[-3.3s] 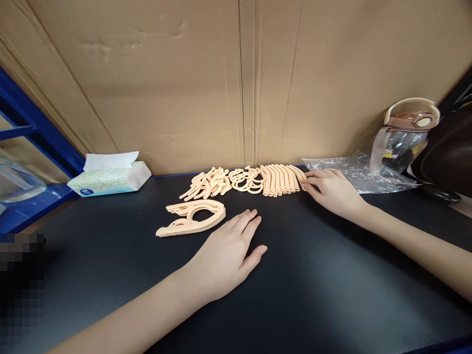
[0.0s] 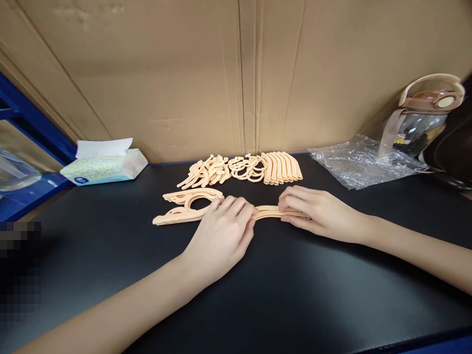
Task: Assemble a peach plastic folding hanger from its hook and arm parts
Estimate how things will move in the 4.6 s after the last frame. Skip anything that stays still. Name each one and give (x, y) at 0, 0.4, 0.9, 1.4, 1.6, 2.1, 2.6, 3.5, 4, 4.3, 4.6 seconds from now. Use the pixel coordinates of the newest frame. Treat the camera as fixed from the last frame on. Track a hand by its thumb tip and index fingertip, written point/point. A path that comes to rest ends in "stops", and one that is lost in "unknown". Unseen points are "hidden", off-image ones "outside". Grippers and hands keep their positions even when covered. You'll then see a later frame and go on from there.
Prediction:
peach notched hanger end piece: hidden hidden hidden hidden hidden hidden (192, 179) (254, 186) (258, 241) (254, 242) (253, 243)
left hand: (252, 218)/(256, 219) (247, 219)/(257, 214) (248, 219)/(256, 217) (251, 221)/(255, 222) (256, 222)/(255, 223) (194, 169)/(192, 175) (196, 177)/(191, 181) (243, 198)/(239, 200) (241, 252)/(237, 251) (236, 258)/(231, 257) (237, 262)/(228, 257)
right hand: (284, 216)/(285, 218) (285, 215)/(281, 216) (284, 215)/(279, 215) (284, 216)/(274, 211) (285, 217)/(275, 210) (285, 219)/(271, 207) (284, 219)/(273, 208) (285, 209)/(277, 204) stops

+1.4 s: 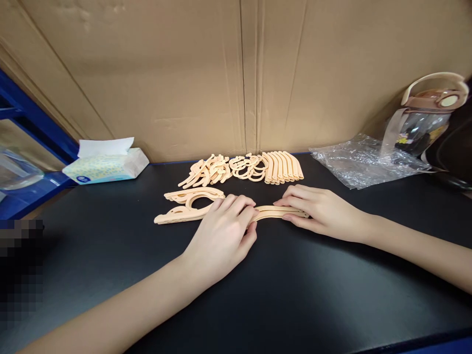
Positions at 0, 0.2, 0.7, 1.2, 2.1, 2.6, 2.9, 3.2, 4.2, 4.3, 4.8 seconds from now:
peach notched hanger end piece: hidden hidden hidden (194, 179) (256, 185) (259, 240) (255, 241) stops
peach notched hanger end piece: hidden hidden hidden hidden hidden hidden hidden hidden (206, 177) (206, 176) (234, 170)
left hand: (252, 220)/(256, 221) (257, 222)/(256, 222) (195, 168)/(193, 174) (197, 176)/(192, 180) (244, 197)/(240, 200) (243, 251)/(238, 250) (237, 257)/(232, 256) (238, 261)/(230, 256) (211, 181)/(201, 188) (209, 179)/(200, 187) (230, 181)/(220, 188)

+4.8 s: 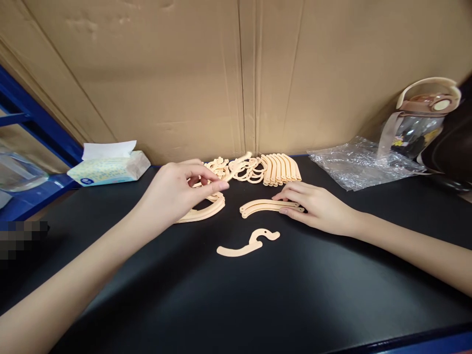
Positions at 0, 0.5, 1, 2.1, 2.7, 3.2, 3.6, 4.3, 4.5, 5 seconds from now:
peach notched hanger end piece: (251, 244) (251, 244) (251, 244) (246, 231) stops
peach notched hanger end piece: (233, 172) (261, 248) (255, 261) (247, 239) stops
left hand: (228, 183)/(219, 189) (242, 262)/(233, 264) (243, 265)/(233, 250) (247, 243)/(259, 227) (241, 193)/(239, 190) (236, 161)/(229, 162) (236, 165)/(232, 163) (248, 163)/(245, 168) (257, 184)/(246, 193) (253, 243)/(261, 215)
right hand: (282, 208)/(273, 203) (284, 207)/(275, 203) (284, 207)/(275, 204) (284, 208)/(276, 204) (284, 207)/(276, 203) (285, 208)/(276, 203) (285, 208)/(276, 204) (284, 208)/(277, 204) (284, 208)/(276, 205) (279, 174)/(276, 173)

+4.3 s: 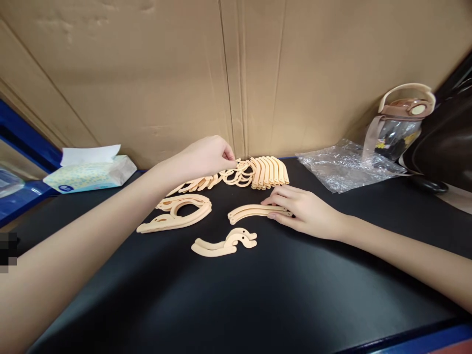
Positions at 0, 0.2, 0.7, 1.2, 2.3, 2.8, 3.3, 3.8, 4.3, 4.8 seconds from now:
peach hanger hook: hidden hidden hidden (243, 166) (284, 240) (282, 243) (281, 238) stops
left hand: (234, 169)/(231, 174) (240, 191)/(230, 200) (236, 252)/(245, 222) (236, 255)/(245, 218) (239, 258)/(242, 218) (238, 259)/(242, 218) (239, 261)/(242, 219) (237, 258)/(243, 217) (236, 255)/(243, 218) (224, 224)/(229, 221)
right hand: (270, 214)/(263, 210) (270, 213)/(262, 210) (265, 180)/(262, 178) (246, 162)/(243, 166) (323, 258)/(294, 248) (318, 263)/(290, 252) (312, 259)/(288, 248) (286, 204)/(271, 201) (284, 217)/(270, 219) (287, 225)/(272, 226)

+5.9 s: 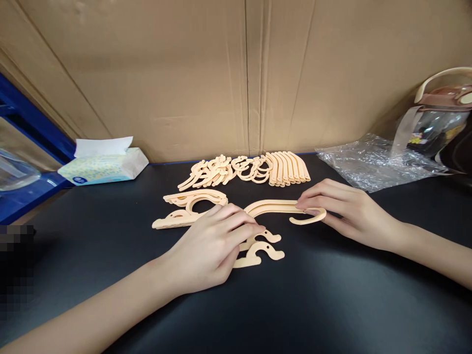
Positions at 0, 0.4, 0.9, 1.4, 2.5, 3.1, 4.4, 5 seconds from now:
peach curved hanger arm: (274, 208) (274, 208) (274, 208) (274, 208) (272, 206) (238, 238) (252, 233) (259, 241)
peach notched hanger end piece: (258, 234) (263, 242) (274, 250) (262, 258) stops
peach notched hanger end piece: (251, 256) (253, 263) (265, 282) stops
peach hanger hook: (313, 213) (315, 196) (317, 182) (311, 187) (316, 185) (306, 199) (283, 197) (284, 204)
left hand: (239, 237)/(267, 236) (251, 250)/(272, 245) (263, 262)/(280, 253) (247, 224)/(246, 218) (233, 205)/(228, 212) (233, 191)/(231, 199) (253, 239)/(257, 236) (261, 248)/(268, 237)
right hand: (314, 209)/(298, 211) (315, 205)/(307, 202) (316, 191)/(311, 180) (312, 197)/(309, 185) (318, 192)/(309, 180) (308, 205)/(298, 195) (283, 209)/(276, 196) (284, 218)/(288, 211)

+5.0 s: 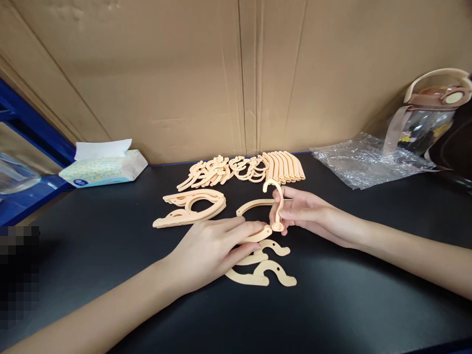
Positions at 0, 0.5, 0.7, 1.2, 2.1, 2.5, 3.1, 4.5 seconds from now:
left hand: (257, 244)/(264, 233) (256, 241)/(263, 231) (258, 243)/(265, 234) (254, 245)/(271, 229) (253, 236)/(268, 219) (256, 240)/(268, 220) (256, 241)/(274, 232) (255, 237)/(263, 222)
right hand: (278, 214)/(281, 208) (276, 218)/(277, 211) (275, 216)/(274, 208) (271, 212)/(276, 209) (274, 213)/(270, 203) (273, 213)/(265, 201) (271, 217)/(272, 211) (270, 215)/(281, 205)

